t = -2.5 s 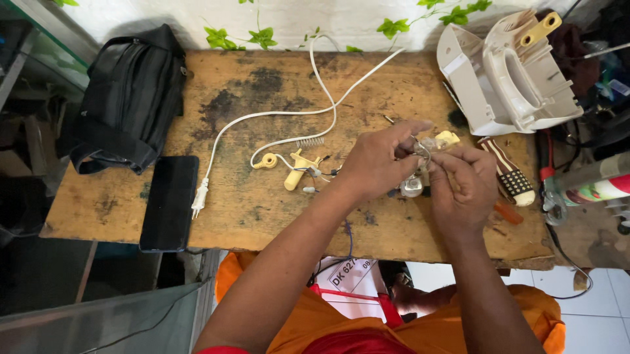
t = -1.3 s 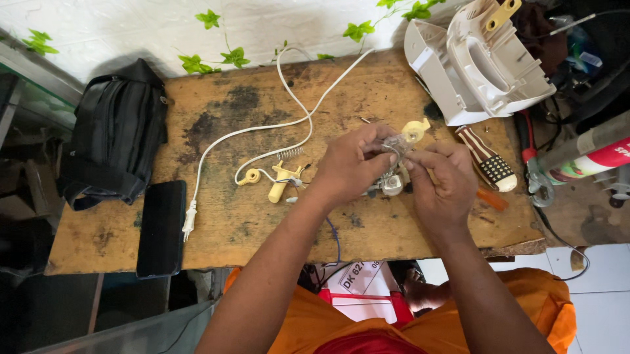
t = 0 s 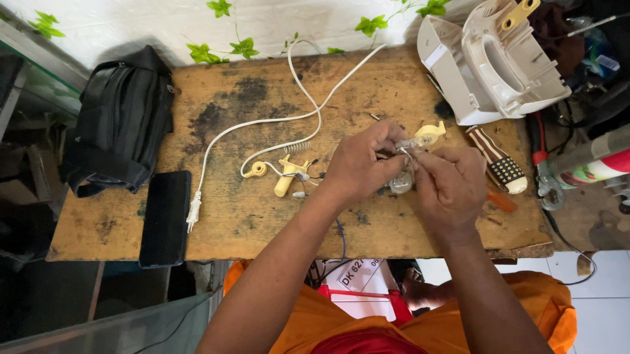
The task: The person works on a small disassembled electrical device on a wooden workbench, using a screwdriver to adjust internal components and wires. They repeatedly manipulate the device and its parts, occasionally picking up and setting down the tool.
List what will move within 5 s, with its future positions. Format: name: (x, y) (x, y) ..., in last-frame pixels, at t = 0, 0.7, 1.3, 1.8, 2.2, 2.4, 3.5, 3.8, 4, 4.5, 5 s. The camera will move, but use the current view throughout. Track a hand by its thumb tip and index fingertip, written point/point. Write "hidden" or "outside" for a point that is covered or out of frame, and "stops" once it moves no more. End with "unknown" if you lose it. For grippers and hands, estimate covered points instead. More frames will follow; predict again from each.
left hand: (409, 158)/(406, 139) (407, 157)/(411, 133) (404, 153)/(411, 131) (404, 152)/(409, 129) (399, 147)/(401, 127) (402, 148)/(402, 125) (397, 145)/(398, 129) (397, 144)/(398, 129) (397, 143)/(396, 126) (391, 139)/(393, 112) (385, 138)/(387, 108)
right hand: (416, 157)/(416, 158) (420, 156)/(423, 154) (417, 154)/(421, 152) (414, 155)/(420, 151) (417, 155)/(423, 154) (418, 154)/(422, 153) (418, 155)/(423, 153) (421, 156)/(425, 155) (422, 161)/(426, 159) (423, 163)/(424, 161) (414, 175)/(416, 172)

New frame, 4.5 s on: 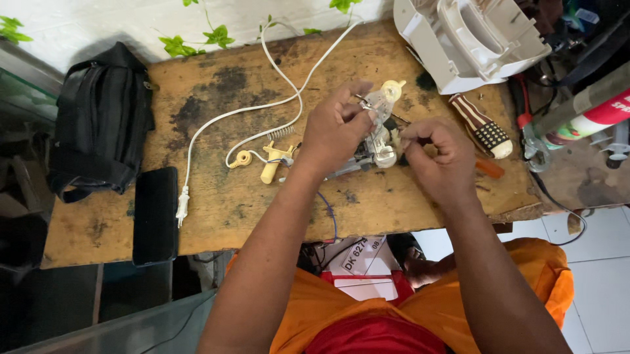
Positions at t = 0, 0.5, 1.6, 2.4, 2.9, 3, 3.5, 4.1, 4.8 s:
left hand: (370, 114)/(370, 86) (364, 114)/(365, 83) (370, 117)/(375, 91) (373, 122)/(380, 102) (373, 124)/(383, 103) (371, 119)/(376, 95) (372, 122)/(376, 96) (381, 131)/(386, 108) (379, 128)/(386, 106)
right hand: (404, 135)/(405, 133) (394, 148)/(397, 144) (400, 141)/(400, 139) (403, 135)/(406, 131) (398, 129)/(406, 126) (400, 130)/(405, 126) (400, 130)/(405, 126) (399, 127)/(403, 124) (394, 126)/(399, 128)

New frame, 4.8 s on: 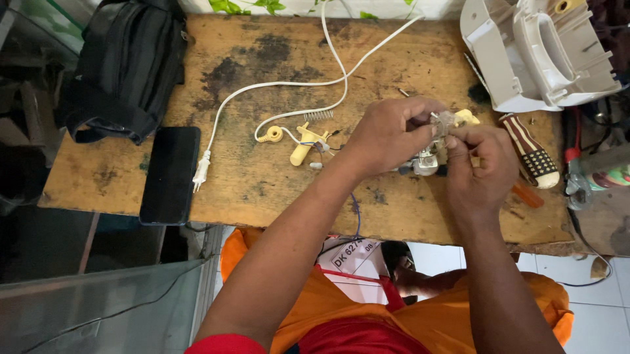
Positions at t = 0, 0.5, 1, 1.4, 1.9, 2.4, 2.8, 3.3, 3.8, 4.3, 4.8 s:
left hand: (436, 130)/(447, 109) (428, 134)/(447, 119) (432, 132)/(446, 121) (430, 132)/(446, 122) (428, 132)/(446, 120) (426, 131)/(442, 115) (427, 131)/(440, 119) (429, 132)/(440, 125) (429, 134)/(438, 126) (427, 133)/(436, 123) (427, 135)/(438, 118)

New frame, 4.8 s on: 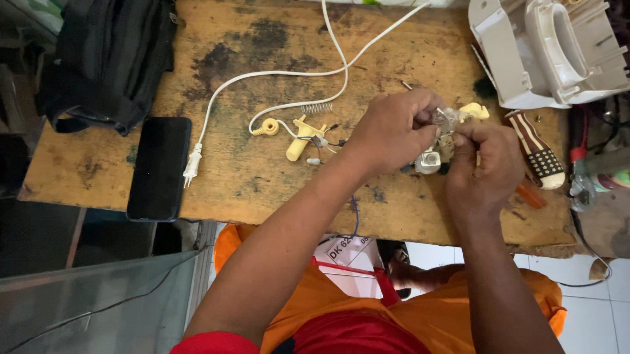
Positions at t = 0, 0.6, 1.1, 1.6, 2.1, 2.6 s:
left hand: (431, 131)/(444, 114) (429, 132)/(439, 119) (427, 131)/(432, 127) (438, 132)/(446, 112) stops

